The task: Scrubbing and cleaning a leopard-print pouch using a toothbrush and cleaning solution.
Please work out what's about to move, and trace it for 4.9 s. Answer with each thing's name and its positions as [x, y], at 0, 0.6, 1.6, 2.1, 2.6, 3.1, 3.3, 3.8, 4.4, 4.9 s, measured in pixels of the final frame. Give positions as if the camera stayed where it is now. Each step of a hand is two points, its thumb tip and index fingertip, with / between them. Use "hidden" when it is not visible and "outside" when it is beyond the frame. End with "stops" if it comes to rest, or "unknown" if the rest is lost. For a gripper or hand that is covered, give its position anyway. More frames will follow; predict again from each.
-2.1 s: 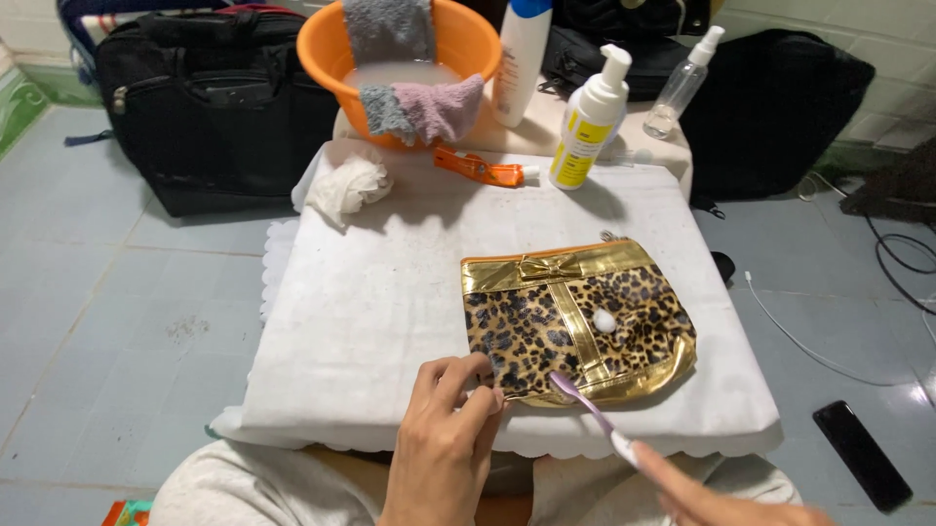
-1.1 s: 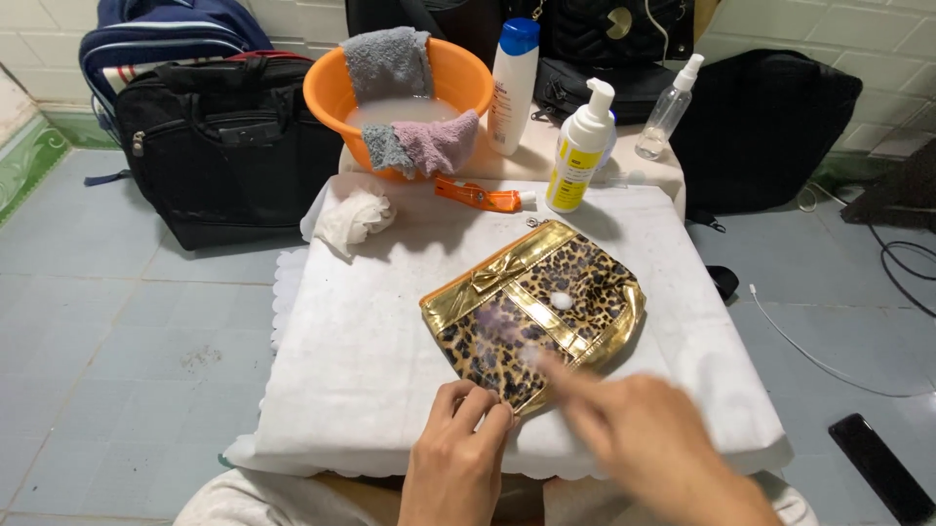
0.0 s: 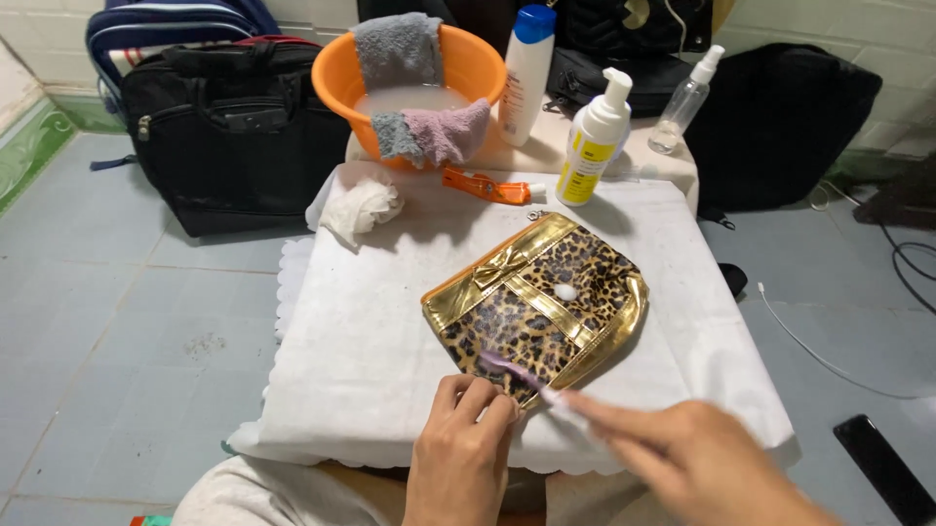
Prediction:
leopard-print pouch with gold trim: [535, 305] [535, 307] [534, 310] [537, 309] [540, 304] [522, 306] [521, 305] [523, 305] [520, 307] [514, 309]
purple and white toothbrush: [546, 392] [557, 330] [503, 389] [609, 387] [555, 377] [668, 327] [673, 320] [582, 358] [572, 326] [583, 295]
left hand: [510, 423]/[513, 417] [506, 424]/[510, 420] [506, 430]/[512, 420] [515, 421]/[512, 427] [523, 411]/[516, 413] [447, 400]/[445, 391] [454, 406]/[468, 357] [596, 423]/[578, 369] [553, 410]/[542, 363] [546, 412]/[539, 365]
right hand: [617, 449]/[566, 402] [596, 368]/[575, 341] [569, 431]/[515, 402] [690, 419]/[640, 402] [597, 409]/[560, 386] [732, 381]/[701, 345] [735, 364]/[712, 351] [637, 418]/[603, 369] [594, 389]/[588, 328] [598, 341]/[598, 303]

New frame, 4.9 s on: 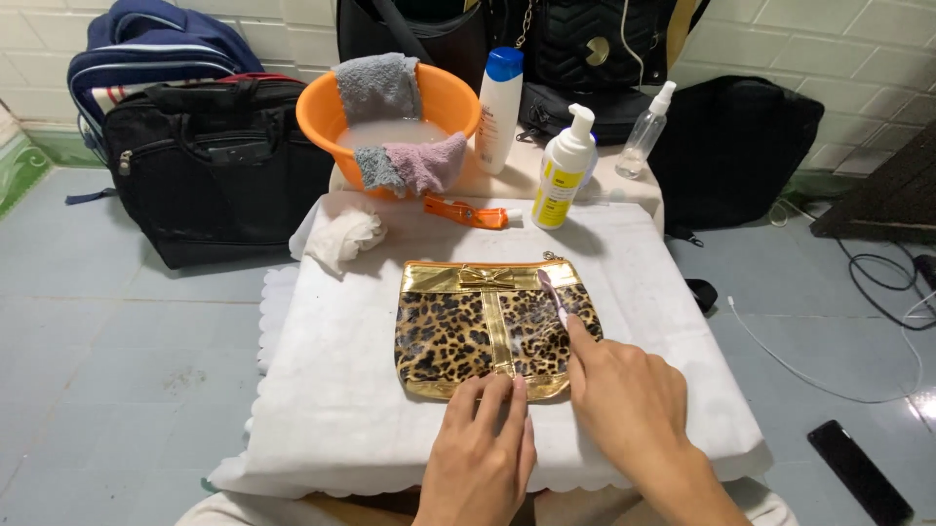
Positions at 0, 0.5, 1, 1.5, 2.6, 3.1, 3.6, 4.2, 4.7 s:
leopard-print pouch with gold trim: [497, 329] [495, 332] [500, 333] [489, 334] [488, 339] [479, 359] stops
purple and white toothbrush: [563, 314] [538, 336] [519, 333] [531, 394] [593, 441] [576, 454] [581, 395] [553, 451] [576, 387]
left hand: [531, 430]/[523, 383] [529, 437]/[520, 389] [512, 437]/[518, 395] [487, 422]/[488, 401] [507, 429]/[512, 415] [540, 450]/[541, 429] [543, 448]/[541, 431] [540, 447]/[538, 435] [538, 442]/[538, 432]
right hand: [579, 358]/[577, 322] [568, 375]/[549, 347] [543, 382]/[538, 335] [560, 462]/[546, 388] [630, 522]/[616, 450] outside/[594, 476] [602, 472]/[605, 408] outside/[579, 475] [607, 455]/[594, 390]

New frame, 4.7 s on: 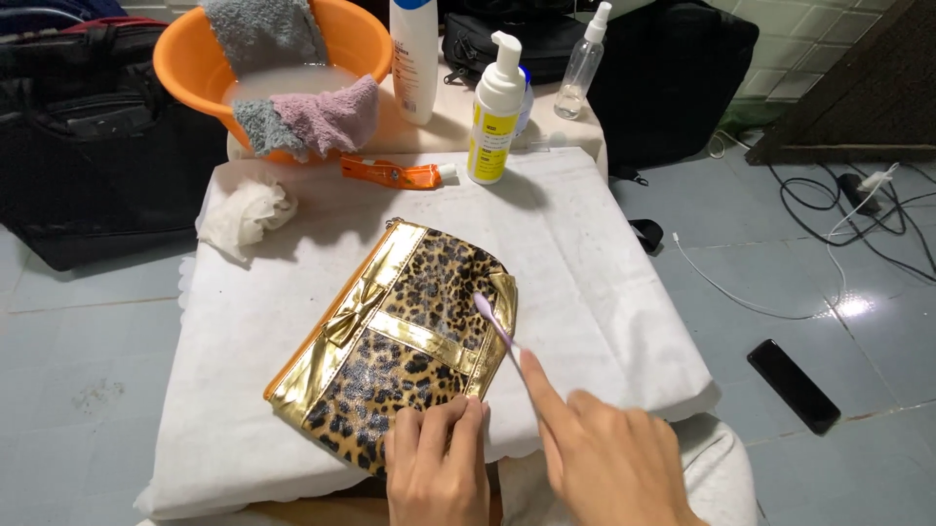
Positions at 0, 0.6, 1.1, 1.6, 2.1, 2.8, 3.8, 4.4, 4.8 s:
leopard-print pouch with gold trim: [398, 339] [396, 341] [393, 344] [387, 344] [383, 348] [387, 344] [371, 342] [377, 350] [385, 353]
purple and white toothbrush: [515, 354] [496, 366] [466, 310] [444, 264] [433, 286] [419, 354] [398, 431] [381, 461] [462, 399]
left hand: [479, 418]/[478, 408] [482, 420]/[483, 407] [478, 420]/[477, 412] [477, 420]/[474, 416] [471, 428]/[469, 422] [466, 436]/[467, 431] [378, 483]/[376, 464] [372, 494]/[369, 482] [369, 500]/[368, 491]
right hand: [552, 420]/[534, 354] [543, 447]/[517, 365] [493, 385]/[478, 304] [475, 317]/[463, 256] [471, 338]/[455, 272] [465, 412]/[444, 352] [459, 470]/[407, 434] [461, 495]/[393, 455] [535, 443]/[475, 398]

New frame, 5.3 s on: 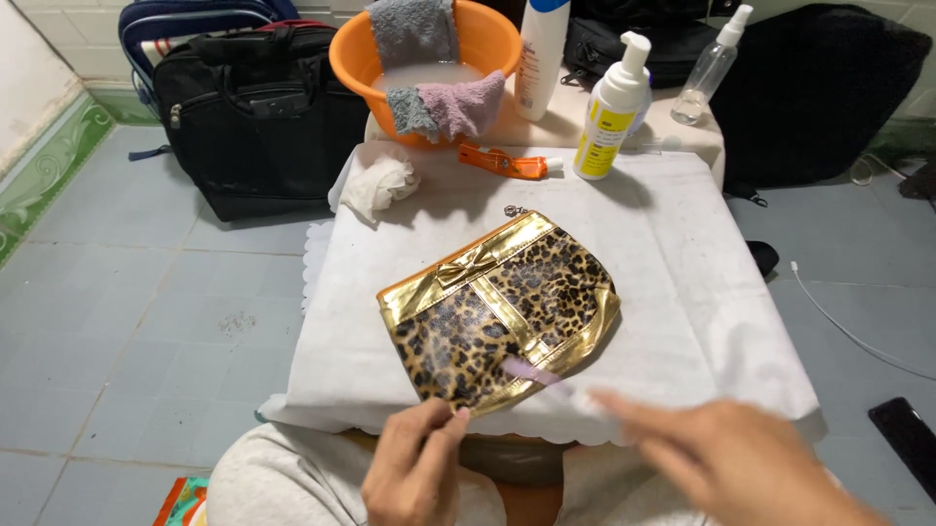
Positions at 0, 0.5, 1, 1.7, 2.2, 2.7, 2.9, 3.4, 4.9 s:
leopard-print pouch with gold trim: [499, 310] [468, 282] [469, 272] [537, 266] [539, 265] [544, 269] [548, 275] [546, 284] [552, 303]
purple and white toothbrush: [576, 394] [673, 331] [594, 320] [617, 325] [586, 324] [607, 342] [596, 416] [563, 396] [544, 416]
left hand: [460, 428]/[462, 420] [340, 289]/[358, 276] [547, 375]/[520, 344] [504, 364]/[512, 343] [502, 364]/[511, 343] [500, 373]/[518, 347] [496, 374]/[515, 349] [515, 377]/[511, 336] [506, 399]/[506, 371]
right hand: [644, 444]/[596, 401] [726, 359]/[698, 360] [631, 359]/[602, 317] [662, 371]/[630, 319] [623, 378]/[592, 316] [635, 410]/[627, 343] [643, 477]/[621, 416] [609, 461]/[574, 400] [573, 483]/[562, 412]

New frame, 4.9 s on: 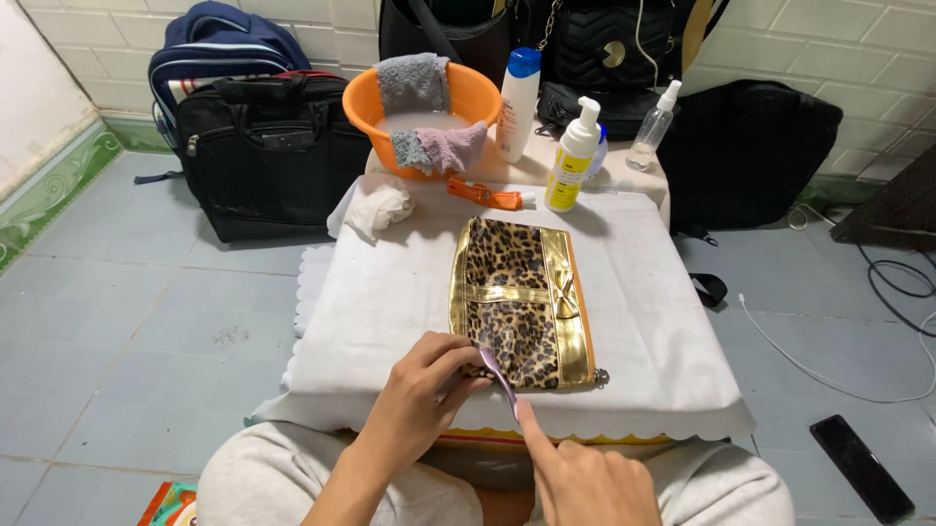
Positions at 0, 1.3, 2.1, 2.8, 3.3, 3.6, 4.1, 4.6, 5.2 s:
purple and white toothbrush: [515, 406] [501, 360] [553, 338] [499, 341] [489, 328] [499, 335] [577, 347] [529, 420] [573, 355]
right hand: [540, 464]/[530, 402] [528, 406]/[512, 354] [573, 381]/[562, 338] [526, 386]/[508, 339] [509, 374]/[497, 329] [525, 376]/[507, 335] [603, 390]/[586, 348] [591, 468]/[539, 421] [593, 410]/[589, 354]

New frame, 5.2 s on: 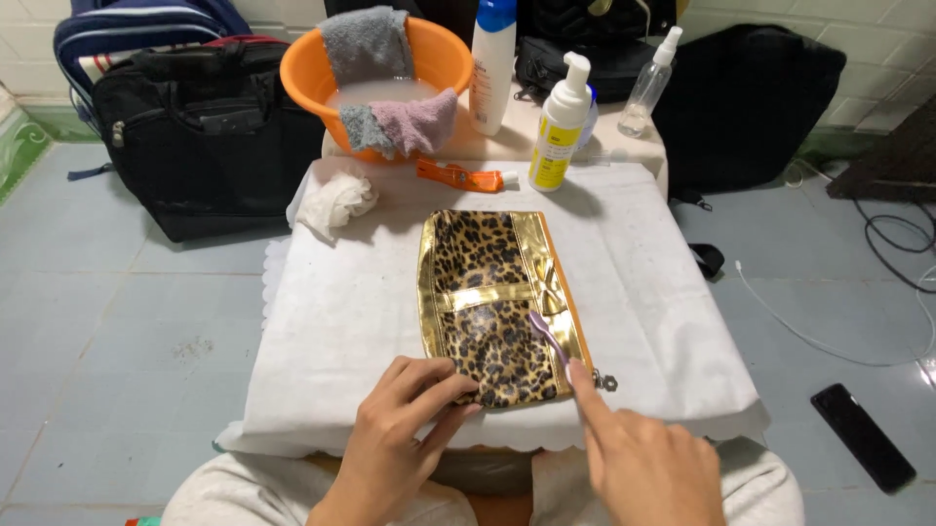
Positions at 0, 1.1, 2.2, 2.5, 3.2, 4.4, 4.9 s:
leopard-print pouch with gold trim: [500, 307] [500, 315] [502, 315] [504, 317] [500, 317] [501, 327] [501, 343]
purple and white toothbrush: [567, 364] [554, 350] [543, 424] [536, 456] [524, 433] [479, 468] [495, 466]
left hand: [472, 412]/[474, 385] [471, 420]/[474, 397] [471, 418]/[471, 395] [471, 422]/[471, 395] [462, 411]/[467, 389] [438, 429]/[457, 412] [435, 443]/[445, 421]
right hand: [592, 426]/[585, 362] [588, 414]/[569, 346] [586, 471]/[558, 416] [571, 504]/[550, 457] [558, 482]/[536, 426] [462, 521]/[476, 473] outside/[507, 471]

